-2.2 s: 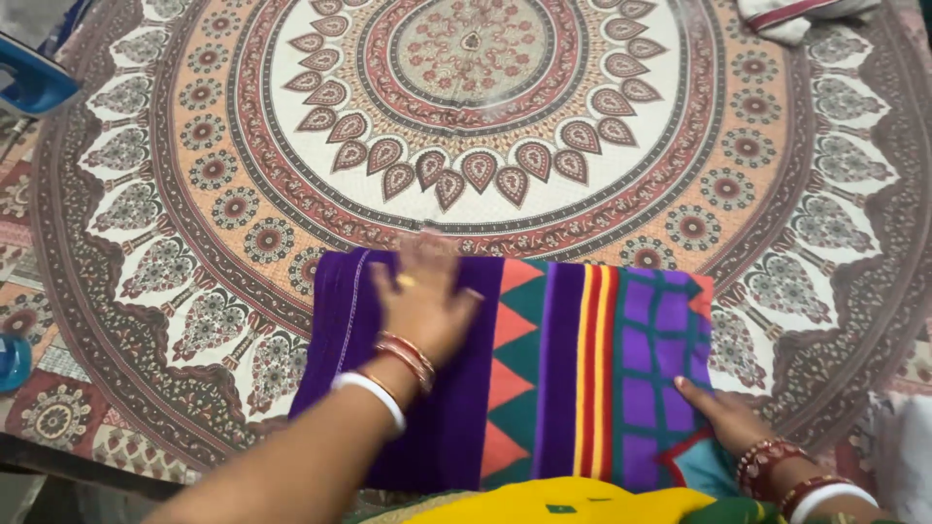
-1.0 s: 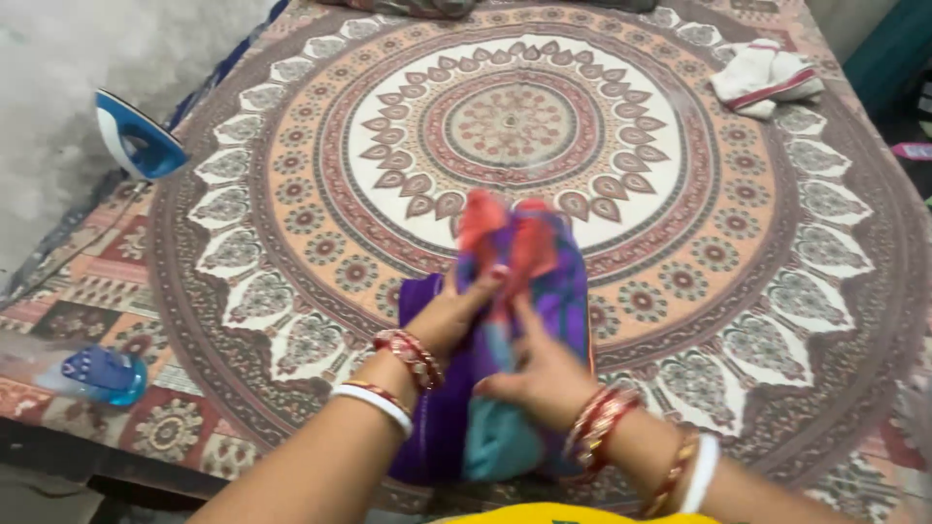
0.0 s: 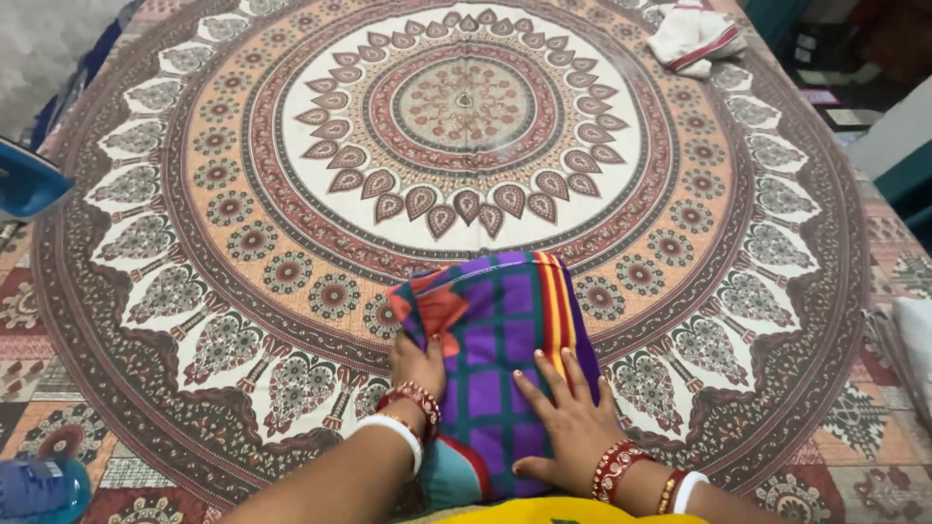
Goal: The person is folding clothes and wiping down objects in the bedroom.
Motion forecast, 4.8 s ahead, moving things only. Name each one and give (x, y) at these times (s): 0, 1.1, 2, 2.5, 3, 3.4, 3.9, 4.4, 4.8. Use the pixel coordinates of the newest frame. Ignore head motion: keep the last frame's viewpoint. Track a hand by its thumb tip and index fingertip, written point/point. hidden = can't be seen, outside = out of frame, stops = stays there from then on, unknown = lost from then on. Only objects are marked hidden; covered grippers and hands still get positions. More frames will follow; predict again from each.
purple patterned blanket: (498, 371) (770, 364) (848, 392) (851, 387) (797, 389) (764, 446) (853, 484) (812, 336) (788, 314)
folded pale blue floral sheet: (914, 349) (914, 349) outside outside outside (898, 381) (901, 383) (904, 406) (890, 391)
left hand: (438, 337)/(401, 336) (698, 342)/(705, 356) (805, 383)/(799, 393) (813, 365)/(777, 362) (746, 365)/(680, 363) (782, 354)/(745, 381) (901, 350)/(828, 326) (914, 336)/(873, 339) (896, 333)/(822, 331)
right hand: (518, 473)/(519, 371) (927, 392)/(872, 396) outside outside outside outside outside outside outside

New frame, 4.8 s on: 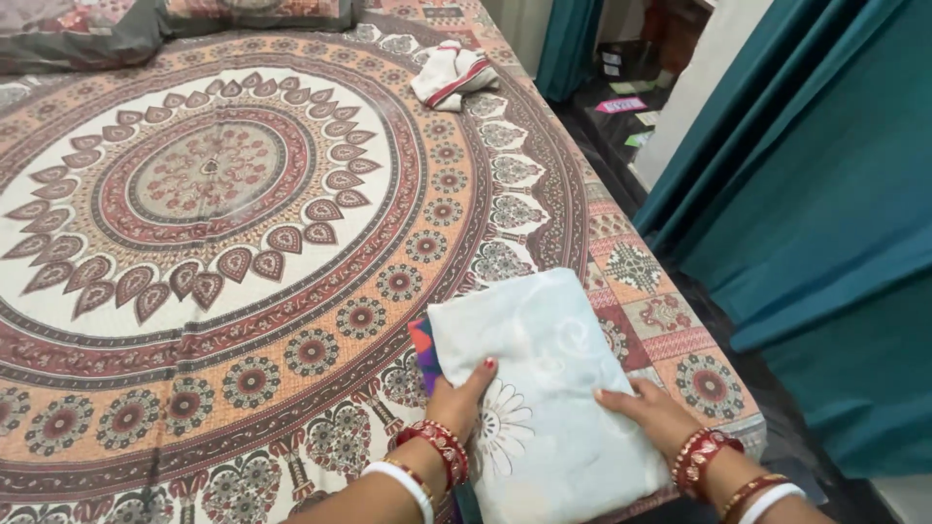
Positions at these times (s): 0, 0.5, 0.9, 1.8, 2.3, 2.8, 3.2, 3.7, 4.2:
purple patterned blanket: (428, 357) (431, 353) (435, 365) (525, 393) (751, 401) (906, 356) (907, 249) (797, 173) (659, 153)
folded pale blue floral sheet: (542, 396) (544, 380) (558, 392) (691, 455) outside outside outside outside (777, 87)
left hand: (491, 357)/(463, 363) (490, 361)/(434, 375) (489, 371)/(477, 400) (585, 430)/(583, 448) (806, 452)/(768, 437) outside/(912, 395) outside/(921, 291) (842, 183)/(821, 202) (704, 139)/(674, 169)
right hand: (601, 390)/(605, 378) (583, 380)/(618, 356) (591, 382)/(616, 358) (761, 490)/(751, 460) outside outside outside outside (787, 89)/(743, 88)

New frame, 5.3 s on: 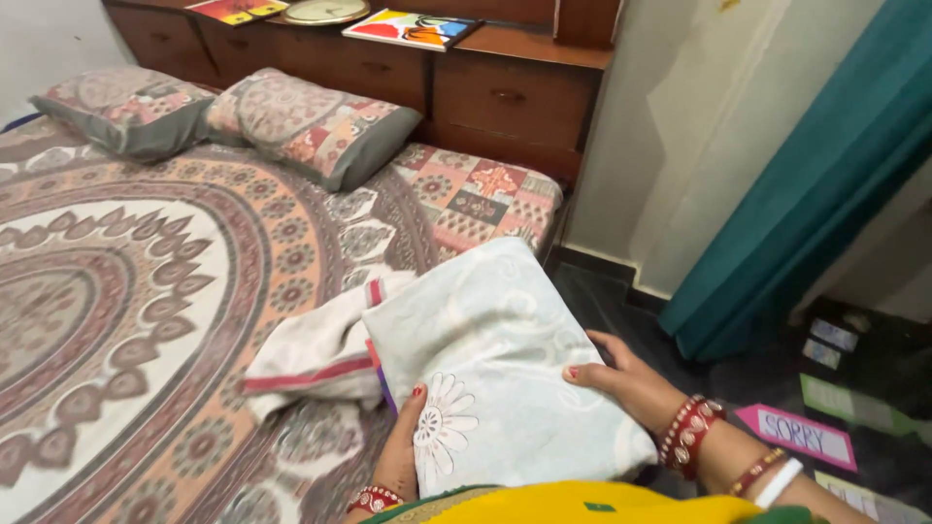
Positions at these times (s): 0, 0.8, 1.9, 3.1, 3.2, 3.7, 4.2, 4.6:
purple patterned blanket: (380, 371) (350, 283) (349, 260) hidden hidden hidden hidden hidden
folded pale blue floral sheet: (498, 367) (423, 181) (420, 192) hidden hidden hidden hidden hidden
left hand: (421, 390)/(461, 392) (388, 251)/(417, 255) (415, 244)/(355, 244) outside outside unknown
right hand: (569, 371)/(582, 341) (485, 186)/(496, 177) (469, 239)/(458, 217) outside outside unknown

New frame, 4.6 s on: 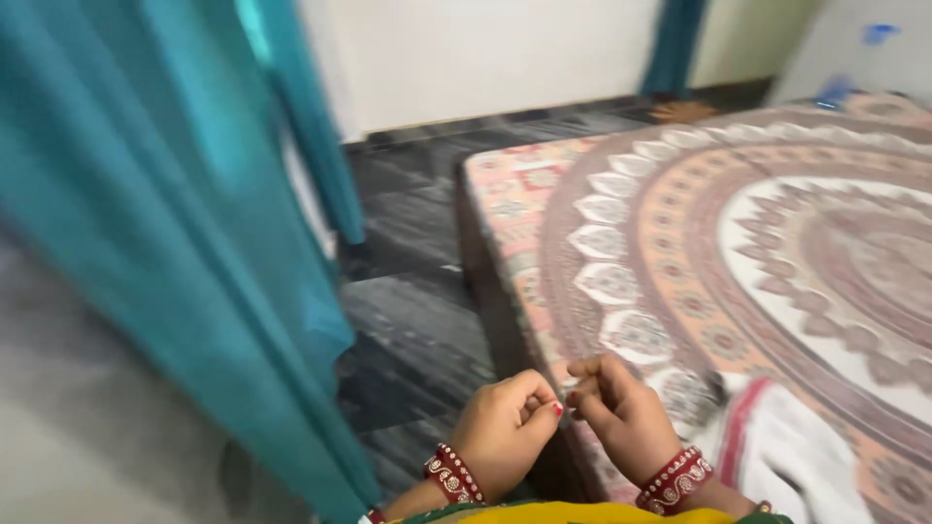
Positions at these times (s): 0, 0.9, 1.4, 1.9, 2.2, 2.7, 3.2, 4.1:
white towel with red stripes: (779, 451) outside outside outside outside stops
left hand: (555, 409)/(551, 411) outside/(667, 523) outside outside outside outside outside outside
right hand: (579, 401)/(576, 380) outside outside outside outside outside outside outside

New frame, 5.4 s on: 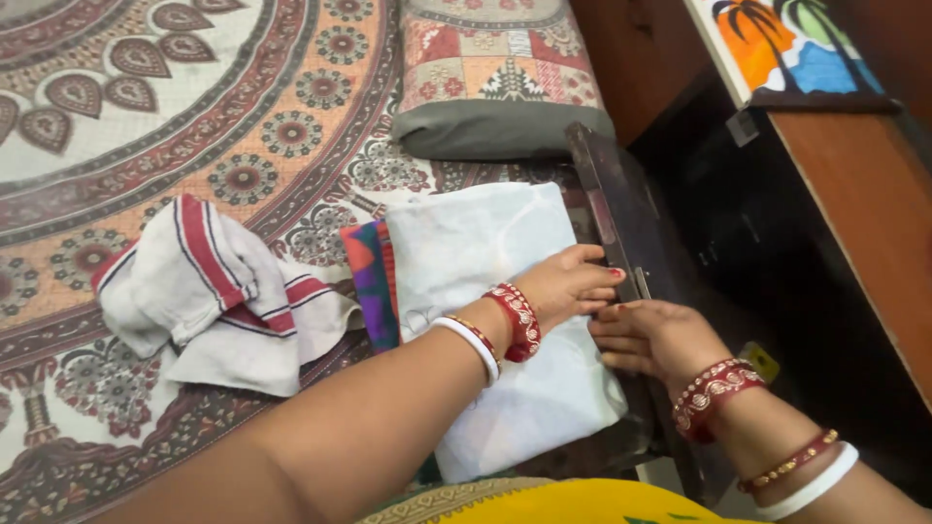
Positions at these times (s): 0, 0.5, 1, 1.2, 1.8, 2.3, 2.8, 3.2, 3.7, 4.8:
wooden headboard compartment door: (648, 284) (663, 304) (667, 283) (657, 283) (670, 272) (674, 274) (677, 286) (666, 292) (647, 289) (656, 291)
black bag with white label: (728, 240) (728, 240) (728, 240) (728, 240) (728, 240) (782, 191) (822, 280) (819, 283) (788, 280) (788, 259)
left hand: (617, 272)/(606, 255) (621, 281)/(604, 257) (610, 274)/(601, 246) (595, 270)/(592, 246) (599, 263)/(589, 234) (604, 262)/(593, 234) (608, 269)/(596, 244) (606, 267)/(591, 245) (591, 267)/(577, 248) (596, 273)/(587, 252)
right hand: (626, 306)/(607, 312) (734, 324)/(767, 321) (768, 310)/(787, 298) (749, 309)/(762, 295) (746, 263)/(768, 252) (756, 217)/(781, 249) (832, 311)/(877, 335) (781, 349)/(834, 371) (833, 344)/(847, 360) (689, 263)/(698, 239)

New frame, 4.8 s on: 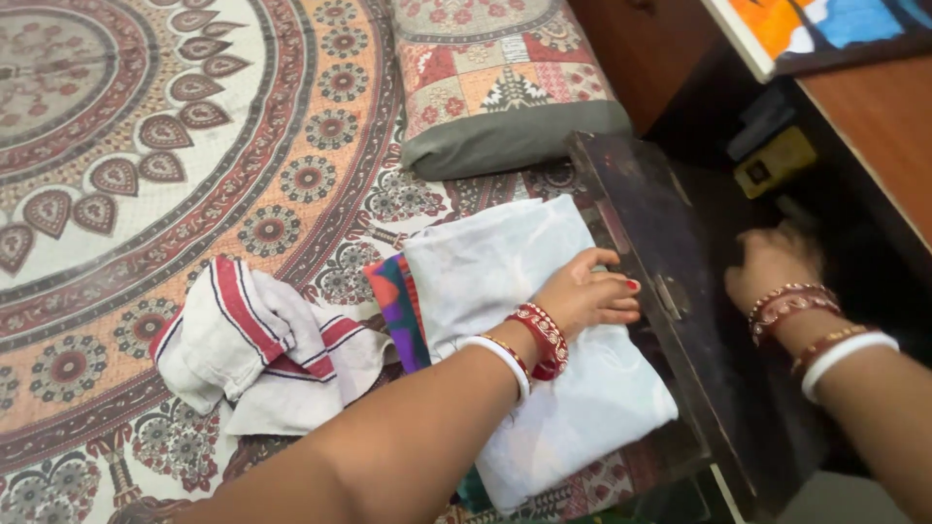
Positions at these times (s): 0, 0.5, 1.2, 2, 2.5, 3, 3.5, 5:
purple patterned blanket: (398, 310) (398, 310) (398, 310) (398, 310) (398, 310) (398, 310) (398, 310) (488, 434)
folded pale blue floral sheet: (536, 346) (536, 346) (536, 346) (536, 346) (536, 346) (536, 346) (575, 270) (522, 343)
wooden headboard compartment door: (699, 306) (704, 304) (691, 294) (686, 241) (715, 147) (713, 133) (758, 187) (758, 187)
black bag with white label: (859, 277) (871, 286) (841, 309) hidden hidden hidden hidden hidden
left hand: (632, 287)/(621, 260) (639, 283)/(630, 257) (636, 279)/(624, 253) (636, 239)/(626, 219) (874, 104)/(754, 100) (837, 123)/(734, 119) (518, 281)/(456, 250) (478, 374)/(495, 375)
right hand: (736, 265)/(747, 238) (757, 315)/(762, 284) (771, 358)/(779, 340) (714, 338)/(724, 240) (902, 174)/(921, 93) (877, 157)/(903, 85) (688, 294)/(742, 249) (633, 364)/(646, 343)

